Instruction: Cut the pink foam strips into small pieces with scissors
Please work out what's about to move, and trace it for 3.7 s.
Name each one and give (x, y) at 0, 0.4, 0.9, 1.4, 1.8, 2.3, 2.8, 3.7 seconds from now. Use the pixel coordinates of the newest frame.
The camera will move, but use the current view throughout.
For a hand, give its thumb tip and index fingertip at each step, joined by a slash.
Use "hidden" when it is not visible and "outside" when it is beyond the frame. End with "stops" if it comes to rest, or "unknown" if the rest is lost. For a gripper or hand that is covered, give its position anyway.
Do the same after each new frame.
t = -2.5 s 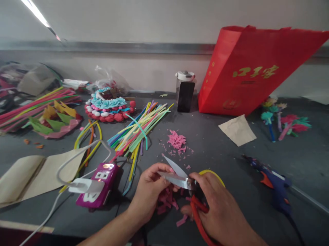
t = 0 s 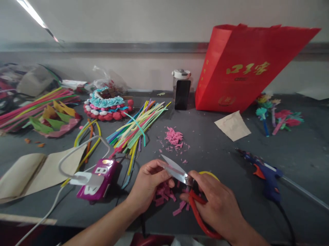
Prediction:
scissors with red and yellow handles: (189, 180) (189, 181) (208, 172) (204, 170) stops
small pink foam strip: (168, 168) (168, 168) (173, 169) (174, 171) stops
left hand: (172, 171)/(170, 171) (172, 170)/(170, 171) (173, 172)/(173, 171) (172, 173)/(174, 174) stops
right hand: (186, 192)/(190, 174) (187, 192)/(189, 176) (216, 183)/(208, 165) (186, 110)/(195, 106) (173, 101)/(189, 98) (174, 100)/(188, 96) (174, 98)/(187, 96) (179, 104)/(188, 98)

